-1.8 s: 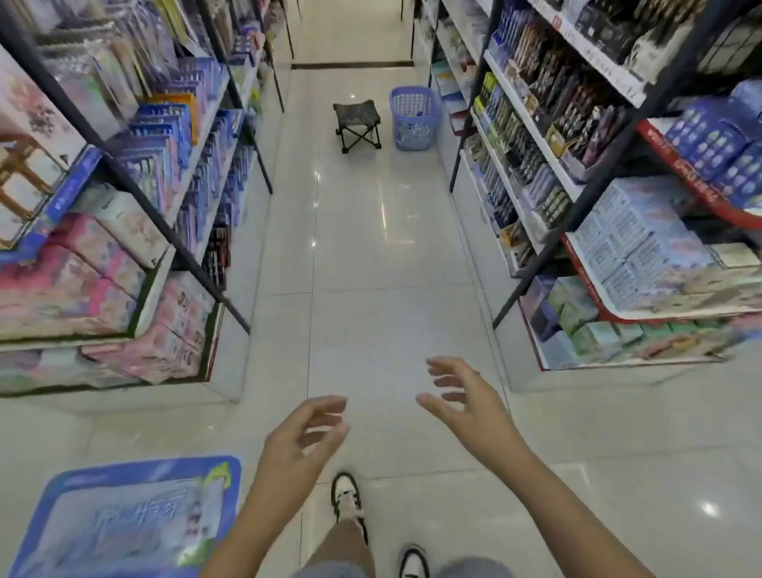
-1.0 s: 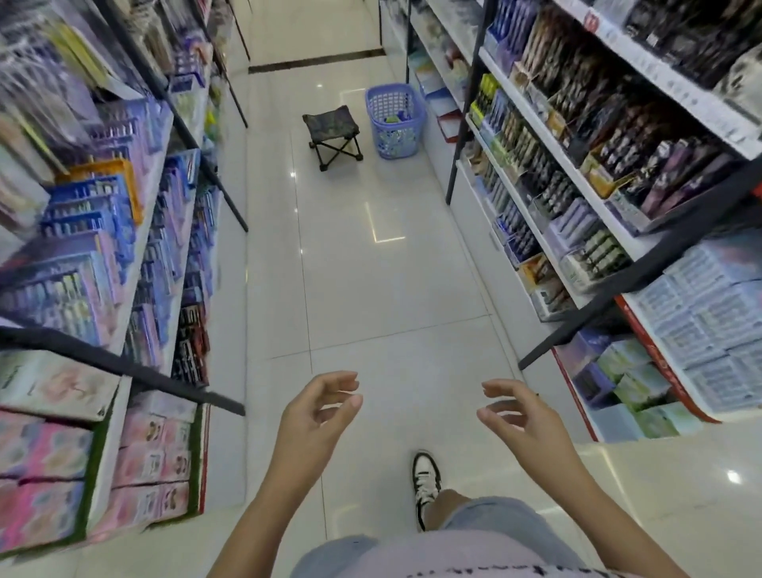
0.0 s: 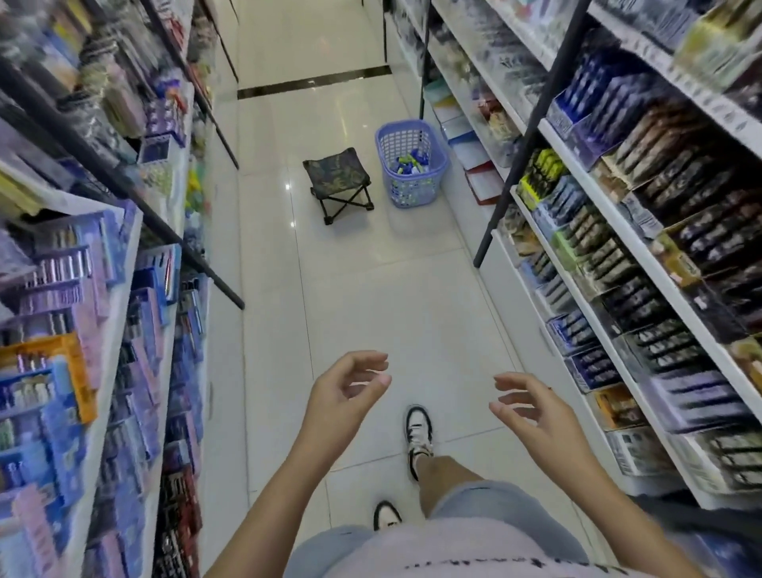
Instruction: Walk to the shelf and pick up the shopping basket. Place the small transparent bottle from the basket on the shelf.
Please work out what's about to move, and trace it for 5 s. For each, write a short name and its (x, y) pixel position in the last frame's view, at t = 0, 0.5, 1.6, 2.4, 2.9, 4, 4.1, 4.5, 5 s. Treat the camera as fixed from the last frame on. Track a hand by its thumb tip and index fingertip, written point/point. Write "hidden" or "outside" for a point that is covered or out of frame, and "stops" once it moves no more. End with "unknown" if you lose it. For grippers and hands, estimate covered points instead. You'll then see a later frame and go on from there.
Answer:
left hand: (385, 377)/(386, 361) (337, 238)/(336, 227) (326, 58)/(327, 50) outside (405, 3)/(409, 6) (410, 171)/(419, 176) (409, 176)/(420, 181) (406, 177)/(413, 180) (424, 182)/(434, 189)
right hand: (490, 404)/(492, 381) (394, 208)/(392, 190) (361, 40)/(360, 29) (393, 16)/(397, 11) (421, 39)/(425, 35) unknown

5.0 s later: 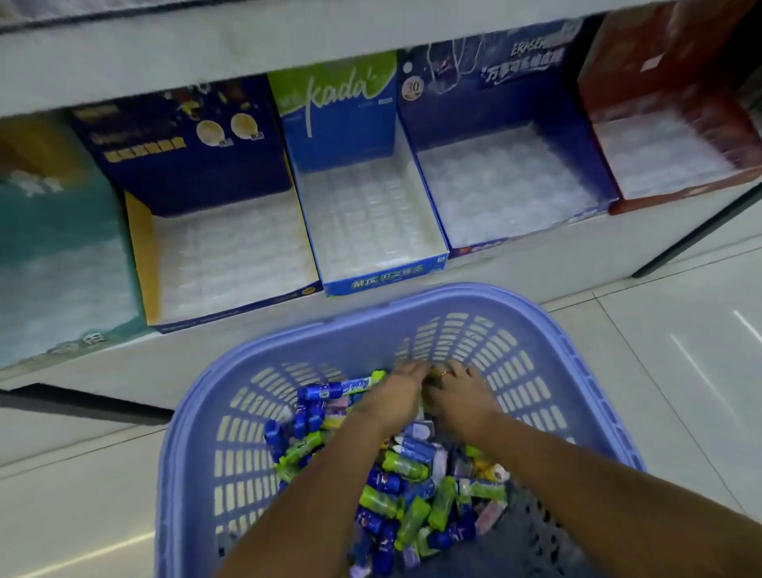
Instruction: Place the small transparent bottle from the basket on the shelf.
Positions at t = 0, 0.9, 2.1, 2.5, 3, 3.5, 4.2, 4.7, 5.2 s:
left hand: (403, 393)/(431, 361) (426, 415)/(419, 414) (449, 461)/(444, 427) (461, 459)/(455, 425) (440, 475)/(436, 458) (432, 446)/(415, 433) (420, 428)/(416, 394) (393, 414)/(395, 408) (391, 401)/(401, 382)
right hand: (436, 413)/(427, 384) (447, 406)/(437, 380) (462, 421)/(463, 438) (459, 439)/(455, 431) (451, 414)/(435, 396) (453, 438)/(462, 439) (435, 407)/(422, 373) (422, 402)/(403, 366) (456, 398)/(450, 357)

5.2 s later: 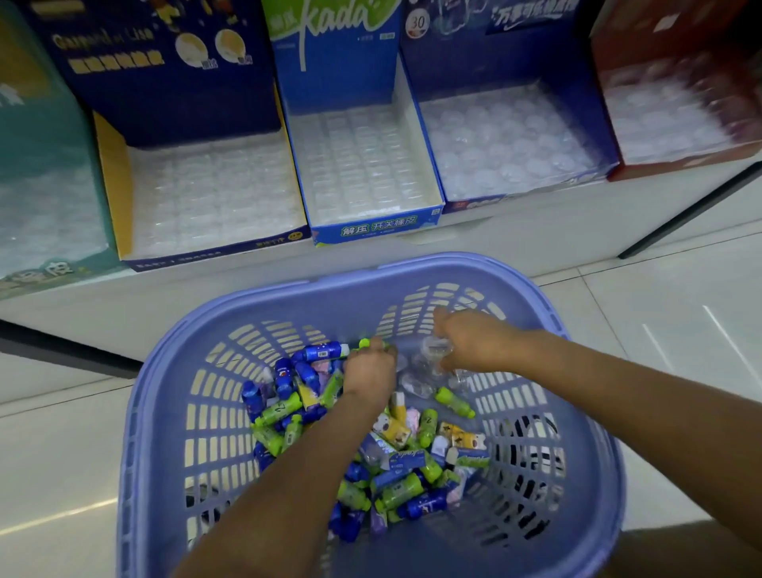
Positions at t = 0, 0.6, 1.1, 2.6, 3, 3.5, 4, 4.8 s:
small transparent bottle: (436, 349) (493, 316) (742, 87) hidden hidden hidden (701, 55) (701, 55)
small transparent bottle: hidden (413, 341) (666, 144) (730, 55) (708, 37) (663, 62) stops
left hand: (374, 364)/(385, 347) (421, 353)/(404, 345) (663, 158)/(654, 144) (719, 73)/(714, 18) (713, 153)/(701, 109) (684, 150)/(679, 105) (543, 237)/(531, 272) (425, 392)/(411, 375)
right hand: (438, 361)/(435, 322) (487, 351)/(480, 320) (730, 74)/(734, 64) (728, 71)/(727, 29) (706, 39)/(715, 5) (662, 57)/(665, 47) (595, 138)/(585, 97) (432, 361)/(430, 343)

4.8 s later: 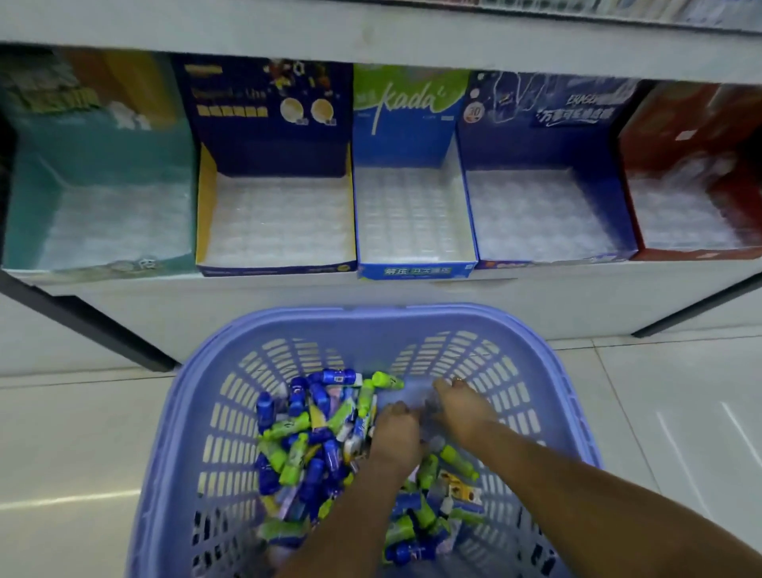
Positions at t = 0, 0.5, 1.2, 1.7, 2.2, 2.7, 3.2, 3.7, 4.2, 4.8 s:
small transparent bottle: hidden (459, 404) (727, 189) (733, 143) (674, 165) (663, 171) (666, 169) hidden hidden hidden
small transparent bottle: hidden (427, 410) (676, 232) (716, 205) (695, 214) (695, 212) (692, 214) (704, 173) (671, 148) (640, 165)
left hand: (429, 435)/(417, 416) (436, 413)/(425, 410) (679, 228)/(678, 234) (715, 214)/(694, 204) (701, 219)/(679, 206) (706, 214)/(680, 202) (701, 216)/(679, 199) (700, 186)/(692, 174) (680, 245)/(676, 226) (683, 255)/(690, 215)
right hand: (440, 406)/(440, 387) (455, 386)/(471, 392) (752, 165)/(743, 174) (735, 144)/(742, 129) (688, 162)/(685, 138) (675, 175)/(676, 151) (685, 161)/(673, 144) (709, 135)/(699, 141) (667, 147)/(671, 138) (640, 150)/(642, 139)

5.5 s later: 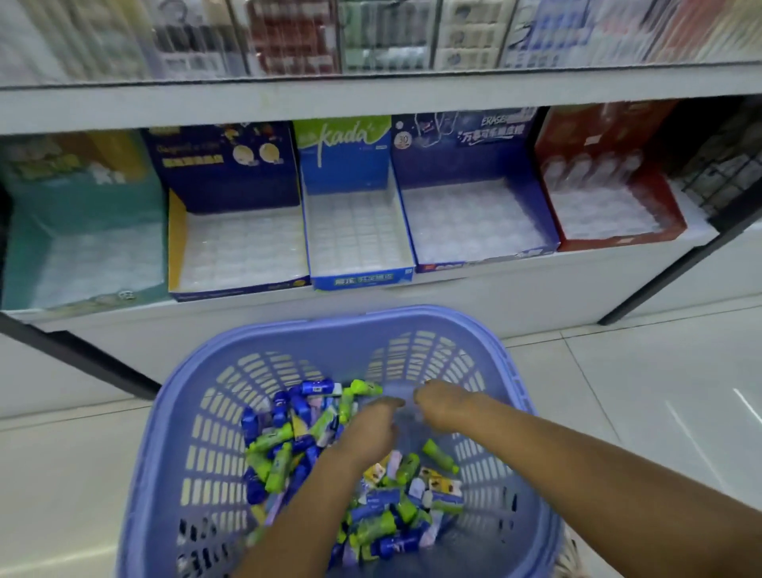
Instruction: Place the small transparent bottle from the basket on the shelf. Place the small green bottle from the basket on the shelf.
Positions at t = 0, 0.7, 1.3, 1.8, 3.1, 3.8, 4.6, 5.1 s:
small transparent bottle: hidden hidden (488, 254) (632, 158) (591, 177) stops
small transparent bottle: hidden hidden (459, 326) (546, 234) (563, 174) (566, 186) stops
small green bottle: (441, 456) (441, 456) (441, 456) (441, 456) (441, 456) (441, 456) (423, 450) (409, 390)
left hand: (394, 420)/(401, 397) (399, 406)/(395, 405) (469, 324)/(475, 300) (546, 207)/(552, 205) (573, 184)/(566, 164) (495, 261)/(474, 290) (351, 403)/(366, 380) (363, 397)/(365, 384)
right hand: (431, 417)/(428, 411) (425, 408)/(427, 397) (487, 266)/(459, 237) (613, 164)/(625, 150) (594, 181)/(589, 158) (497, 236)/(503, 243) (421, 441)/(427, 440) (405, 398)/(400, 385)

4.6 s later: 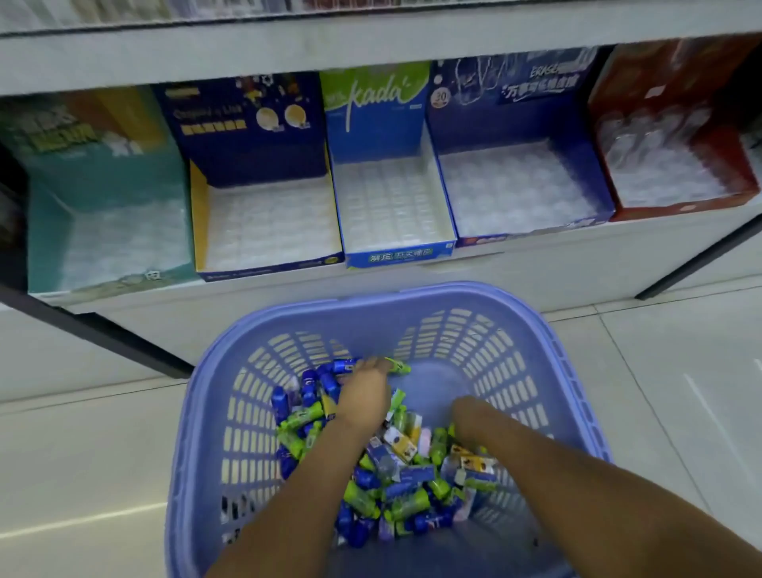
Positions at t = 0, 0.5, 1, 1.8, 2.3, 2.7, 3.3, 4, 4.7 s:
small green bottle: (454, 429) (443, 371) (485, 309) (492, 152) (446, 142) stops
small green bottle: (395, 366) (404, 373) (420, 318) (425, 213) (413, 209) (431, 185) (496, 118) (464, 143) (464, 143)
left hand: (380, 383)/(394, 359) (390, 376)/(392, 363) (443, 306)/(453, 316) (450, 196)/(454, 220) (409, 202)/(433, 195) (438, 185)/(435, 168) (489, 175)/(479, 140) (501, 250)/(503, 199) (395, 401)/(400, 391)
right hand: (451, 420)/(456, 418) (439, 379)/(432, 365) (499, 328)/(504, 303) (496, 145)/(502, 134) (443, 138)/(445, 140) (446, 135)/(453, 136) (505, 116)/(503, 112) (470, 136)/(471, 141) (439, 382)/(447, 379)

